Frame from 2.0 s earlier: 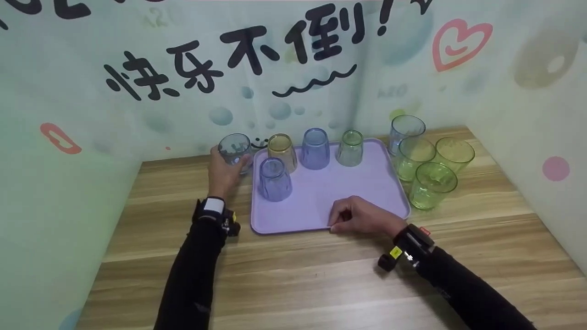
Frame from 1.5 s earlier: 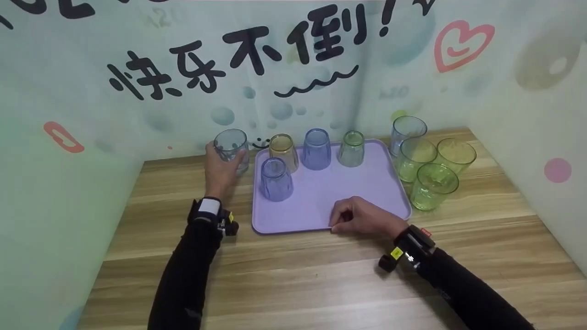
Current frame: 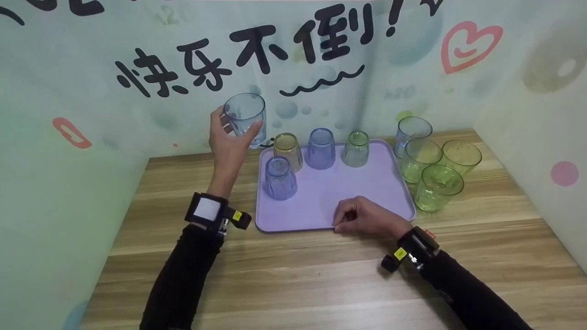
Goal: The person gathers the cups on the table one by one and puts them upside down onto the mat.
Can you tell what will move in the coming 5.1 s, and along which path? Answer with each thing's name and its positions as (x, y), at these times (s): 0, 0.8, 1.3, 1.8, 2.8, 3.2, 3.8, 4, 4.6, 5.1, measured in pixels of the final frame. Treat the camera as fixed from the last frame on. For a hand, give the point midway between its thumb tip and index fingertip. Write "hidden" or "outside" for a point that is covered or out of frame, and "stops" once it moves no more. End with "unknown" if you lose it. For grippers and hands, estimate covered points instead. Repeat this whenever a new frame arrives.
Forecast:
clear blue cup: (247, 119) (257, 116) (268, 118) (281, 125) (303, 137) (321, 145) (331, 150) (336, 148) (349, 142) (348, 143)
left hand: (242, 108) (252, 104) (261, 107) (274, 113) (292, 132) (306, 139) (318, 144) (324, 154) (336, 211) (329, 220)
right hand: (334, 222) (334, 222) (334, 222) (334, 222) (352, 154) (348, 150) (345, 152) (350, 150) (358, 147) (358, 148)

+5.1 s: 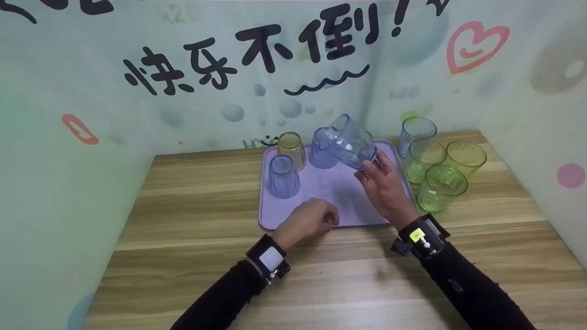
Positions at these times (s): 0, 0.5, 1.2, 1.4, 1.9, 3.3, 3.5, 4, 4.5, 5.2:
clear blue cup: (351, 142) (351, 145) (335, 161) (329, 165) (323, 171) stops
right hand: (362, 147) (362, 144) (347, 147) (342, 149) (330, 150) (323, 156) (327, 160) (339, 164) (345, 184) (352, 222)

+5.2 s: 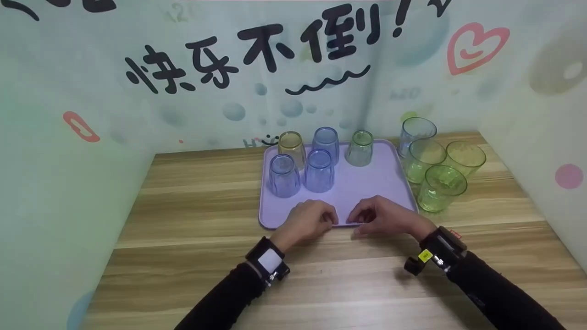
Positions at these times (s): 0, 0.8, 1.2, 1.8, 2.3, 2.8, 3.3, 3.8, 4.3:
right hand: (352, 221) (352, 219) (359, 217) (427, 171) (460, 170) (452, 180) (440, 183) (432, 184) (432, 184)

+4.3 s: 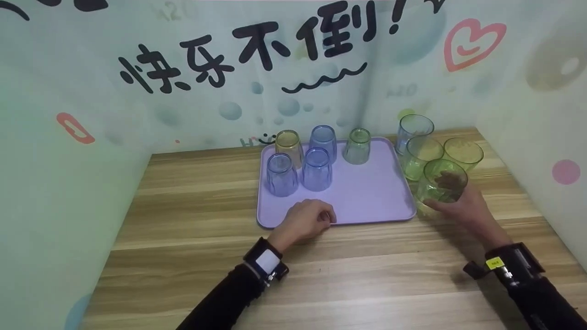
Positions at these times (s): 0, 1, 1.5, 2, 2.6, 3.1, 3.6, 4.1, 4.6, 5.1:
clear green cup: (441, 183) (417, 165) (391, 157) (379, 152) (369, 153) (360, 158) (355, 165) (351, 166) stops
right hand: (430, 182) (414, 165) (392, 155) (377, 149) (371, 147) (364, 146) (358, 147) (352, 151) (350, 153) (363, 153)

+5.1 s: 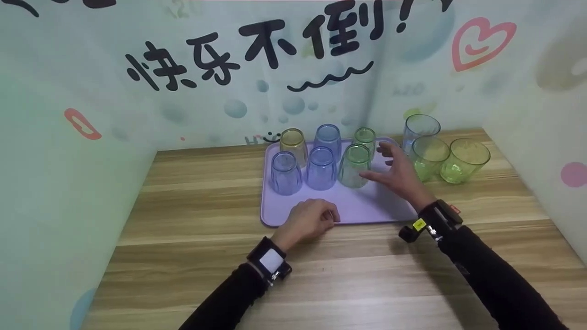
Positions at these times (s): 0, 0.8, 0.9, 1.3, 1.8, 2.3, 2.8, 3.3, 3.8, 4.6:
clear green cup: (464, 160) (464, 160) (464, 160) (464, 160) (464, 160) (464, 160) (466, 160) (470, 159) (480, 151) (491, 129)
right hand: (368, 153) (423, 138) (426, 137) (469, 130) (479, 144) (463, 156) (459, 162) (462, 161) (471, 152) (478, 133)

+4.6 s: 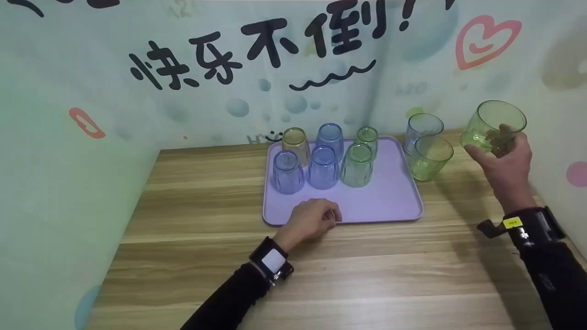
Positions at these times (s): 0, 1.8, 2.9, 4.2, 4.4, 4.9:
clear green cup: (493, 127) (432, 135) (412, 139) (397, 154) (394, 157) (393, 162)
right hand: (482, 132) (437, 138) (426, 134) (405, 139) (400, 141) (393, 145)

